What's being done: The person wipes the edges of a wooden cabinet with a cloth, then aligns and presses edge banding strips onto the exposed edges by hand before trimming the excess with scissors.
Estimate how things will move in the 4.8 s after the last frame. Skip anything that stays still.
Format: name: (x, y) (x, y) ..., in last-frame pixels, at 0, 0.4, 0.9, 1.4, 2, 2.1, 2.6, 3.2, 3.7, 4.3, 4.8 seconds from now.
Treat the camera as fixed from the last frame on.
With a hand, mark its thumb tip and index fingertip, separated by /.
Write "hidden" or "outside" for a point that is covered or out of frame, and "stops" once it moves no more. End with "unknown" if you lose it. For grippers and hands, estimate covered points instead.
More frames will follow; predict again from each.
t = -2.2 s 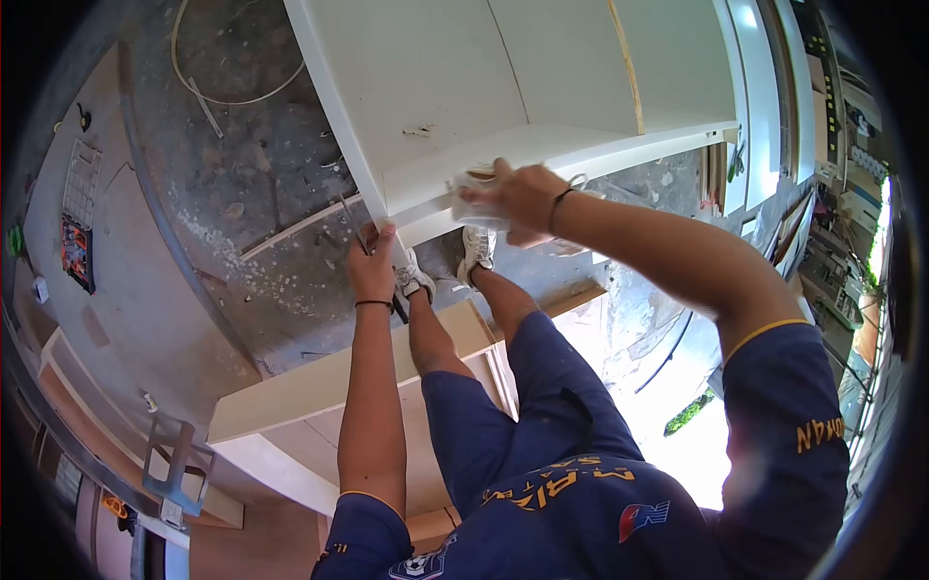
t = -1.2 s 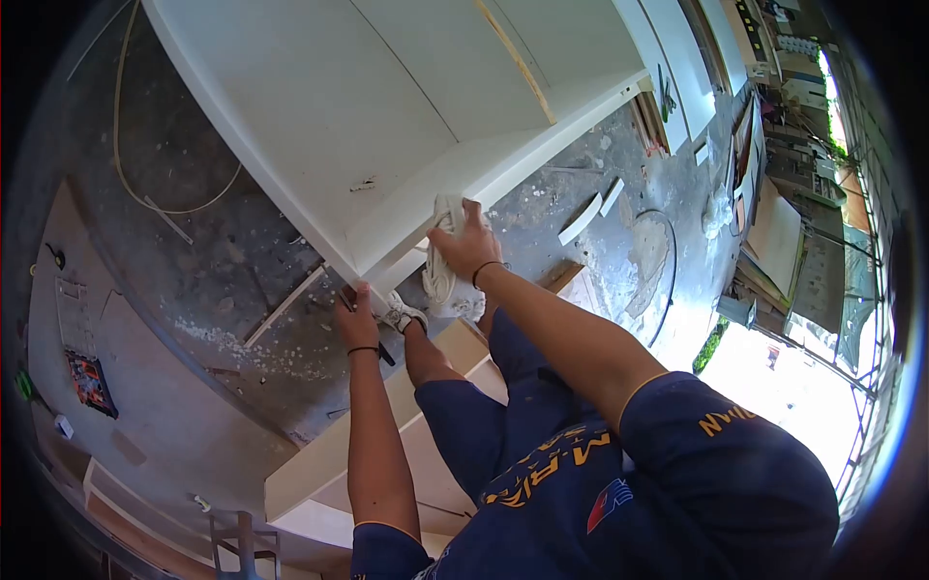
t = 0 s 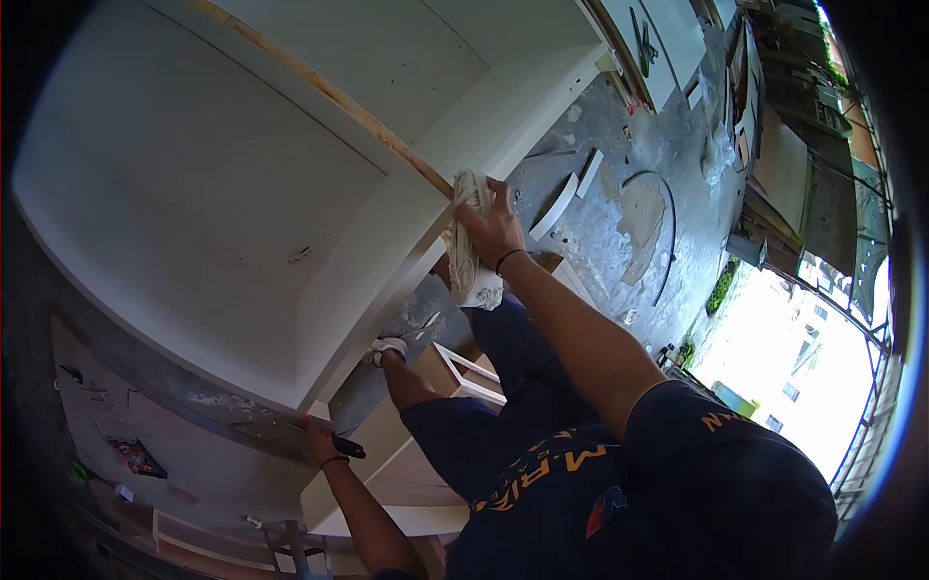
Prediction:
off-white cloth: (467, 246) (494, 194) (572, 110) (588, 86) (517, 177) (495, 199) (435, 199) (283, 393) (323, 310) (299, 373) (233, 248)
black-handled scissors: (340, 442) (338, 438) (334, 443) (333, 443) (347, 431) (350, 429) (450, 491) (484, 504) (364, 522) (329, 527) (269, 547)
left hand: (300, 414)/(307, 413) (299, 411)/(309, 413) (296, 420)/(311, 422) (291, 425)/(312, 421) (300, 411)/(311, 407) (302, 412)/(313, 407) (429, 488)/(439, 481) (448, 510)/(450, 501) (374, 521)/(367, 514) (333, 521)/(327, 513) (277, 545)/(276, 538)
right hand: (457, 214)/(489, 184) (498, 147)/(533, 128) (575, 63)/(599, 60) (587, 42)/(605, 49) (505, 144)/(531, 121) (474, 171)/(507, 148) (394, 208)/(386, 218) (256, 480)/(275, 478) (279, 401)/(289, 374) (252, 472)/(236, 415) (192, 293)/(192, 255)

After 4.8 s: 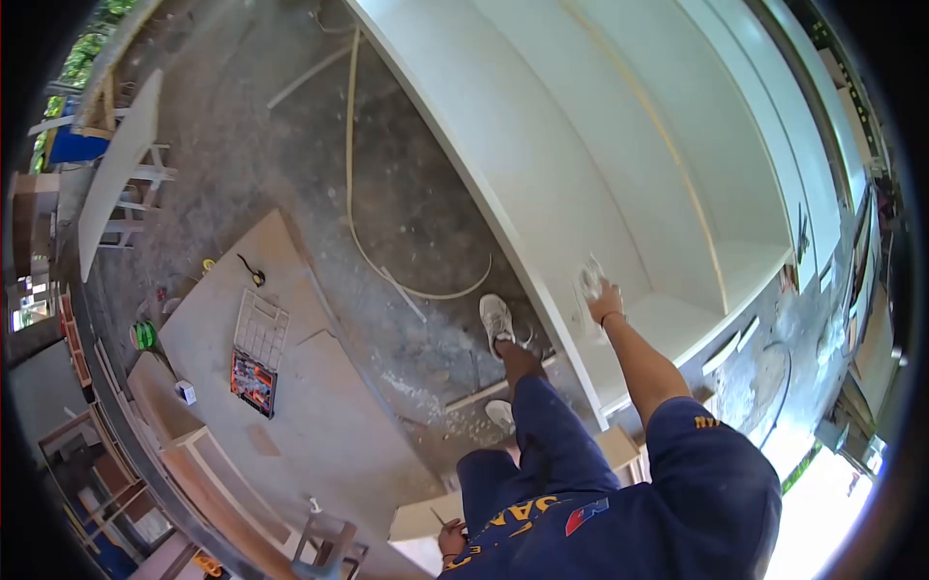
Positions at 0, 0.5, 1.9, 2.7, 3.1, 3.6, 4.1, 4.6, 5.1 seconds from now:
off-white cloth: (589, 287) hidden hidden (552, 265) stops
black-handled scissors: (444, 526) hidden (426, 447) (324, 456) (287, 269) (147, 103) hidden outside outside
long white edge banding strip: (350, 181) (350, 181) (393, 172) (318, 214) (325, 146) (210, 94) outside (481, 54) (485, 133)
left hand: (460, 525)/(459, 521) (485, 520)/(486, 519) (460, 440)/(462, 419) (252, 403)/(278, 382) (264, 183)/(292, 206) (130, 80)/(135, 82) unknown
right hand: (587, 298)/(598, 275) (477, 295)/(481, 285) (600, 430)/(705, 258) (272, 558)/(266, 550) (162, 465)/(163, 443) (154, 34)/(154, 33) unknown

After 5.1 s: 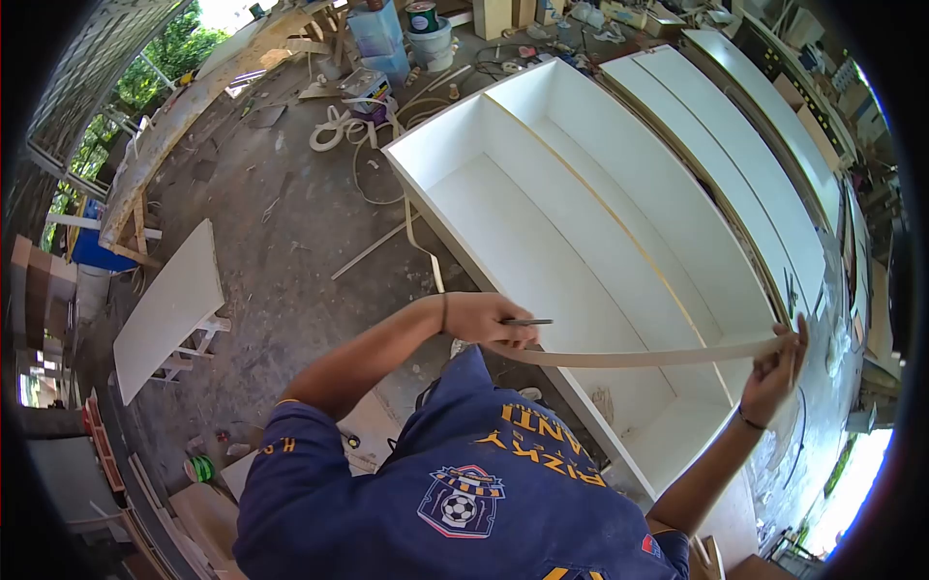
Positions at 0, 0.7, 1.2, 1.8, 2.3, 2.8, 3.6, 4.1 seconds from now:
black-handled scissors: (514, 323) (603, 296) (659, 277) (597, 215) (624, 263) (640, 296) (703, 320) (517, 297)
long white edge banding strip: (581, 360) outside (684, 313) (642, 311) (657, 280) (686, 348) (715, 359) (641, 342)
left hand: (533, 338)/(529, 343) outside (659, 291)/(644, 286) (597, 243)/(599, 241) (635, 273)/(630, 273) (647, 317)/(659, 317) (699, 333)/(702, 326) (530, 276)/(528, 270)
right hand: (795, 334)/(798, 313) (797, 119)/(791, 99) (729, 460)/(739, 461) (666, 407)/(658, 410) (698, 384)/(684, 376) (735, 406)/(736, 395) (727, 395)/(725, 395) (727, 408)/(724, 403)

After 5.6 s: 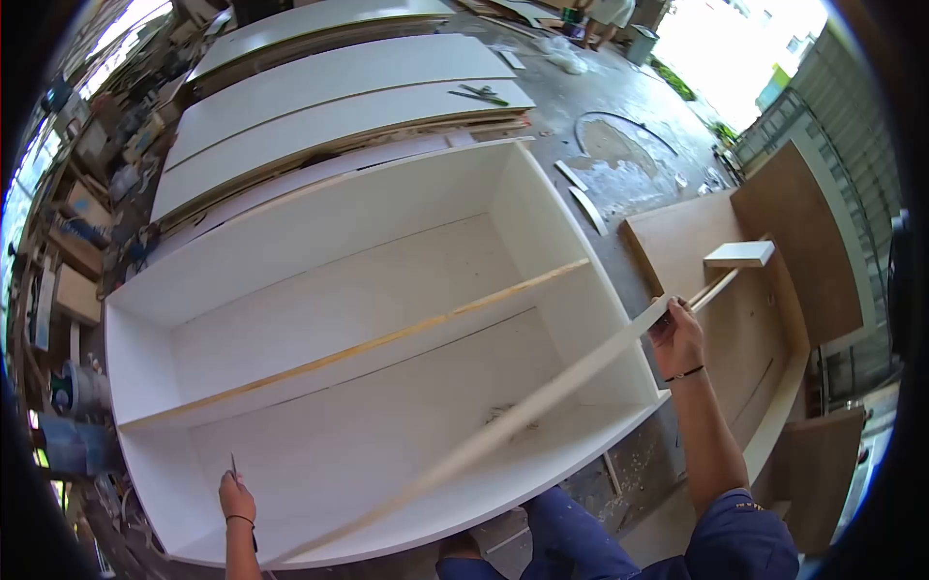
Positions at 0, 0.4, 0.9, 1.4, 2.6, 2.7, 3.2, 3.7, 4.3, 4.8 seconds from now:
black-handled scissors: (237, 481) (483, 440) (246, 293) (334, 571) hidden hidden hidden (192, 478) (658, 451) (543, 319)
long white edge banding strip: (472, 449) (553, 394) (419, 305) (427, 496) hidden hidden (160, 440) (386, 542) (696, 424) (562, 315)
left hand: (238, 480)/(238, 480) (502, 438)/(485, 421) (243, 304)/(245, 293) (334, 560)/(322, 555) unknown
right hand: (674, 297)/(671, 296) (646, 281)/(642, 280) (540, 301)/(537, 304) (634, 284)/(624, 285) unknown

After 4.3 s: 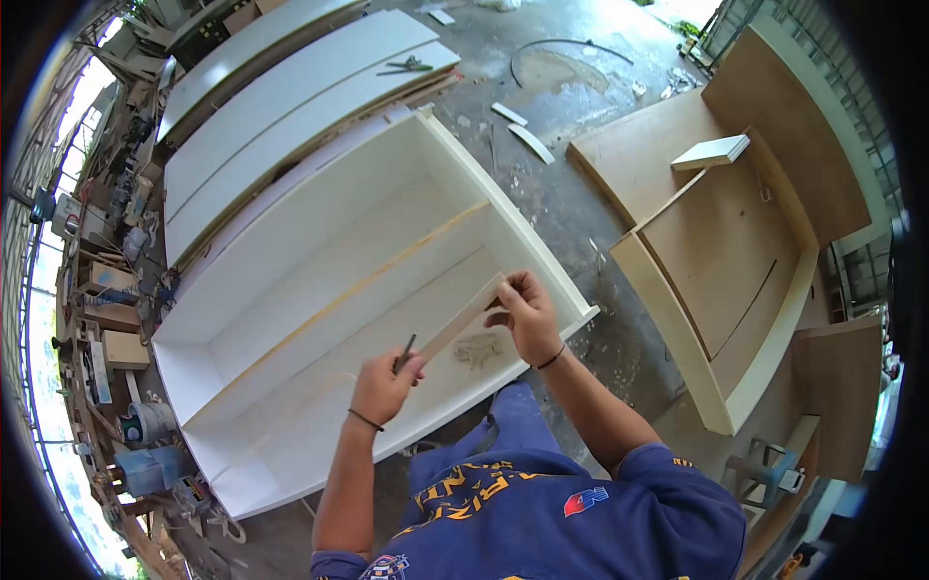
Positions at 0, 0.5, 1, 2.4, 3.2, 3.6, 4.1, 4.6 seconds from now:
black-handled scissors: (399, 362) (409, 270) (408, 247) (405, 256) stops
long white edge banding strip: (433, 345) (431, 262) (427, 238) stops
left hand: (419, 363)/(418, 366) (422, 267)/(414, 266) (425, 242)/(414, 244) stops
right hand: (502, 286)/(499, 284) (506, 223)/(504, 224) (492, 202)/(493, 204) (485, 205)/(484, 200) (482, 210)/(480, 201) (484, 205)/(482, 198) (487, 202)/(494, 198) (482, 204)/(479, 201)

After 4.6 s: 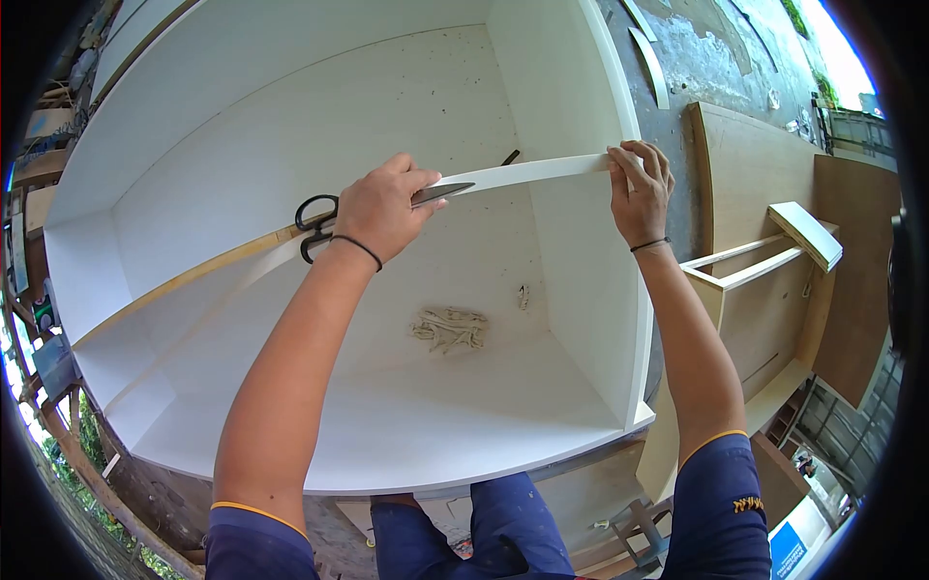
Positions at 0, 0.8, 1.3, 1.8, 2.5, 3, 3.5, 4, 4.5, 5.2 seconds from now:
black-handled scissors: (382, 210) (277, 246) (267, 252) (269, 250) (173, 292) (180, 290) (185, 285) (183, 283) (127, 316) (131, 315)
long white edge banding strip: (450, 183) (355, 212) (335, 218) (342, 217) (240, 253) (226, 259) (231, 257) (227, 258) (174, 283) (162, 293)
left hand: (438, 202)/(431, 182) (328, 239)/(325, 214) (313, 241)/(310, 221) (316, 238)/(310, 220) (199, 288)/(195, 268) (207, 281)/(202, 265) (209, 278)/(205, 263) (206, 278)/(201, 268) (145, 308)/(141, 292) (148, 306)/(144, 291)
right hand: (616, 163)/(613, 150) (521, 176)/(519, 169) (522, 174)/(522, 170) (451, 182)/(478, 181) (352, 204)/(361, 204) (353, 203)/(366, 204) (338, 211)/(352, 210) (238, 246)/(260, 243) (247, 244)/(262, 241) (252, 248)/(266, 237)

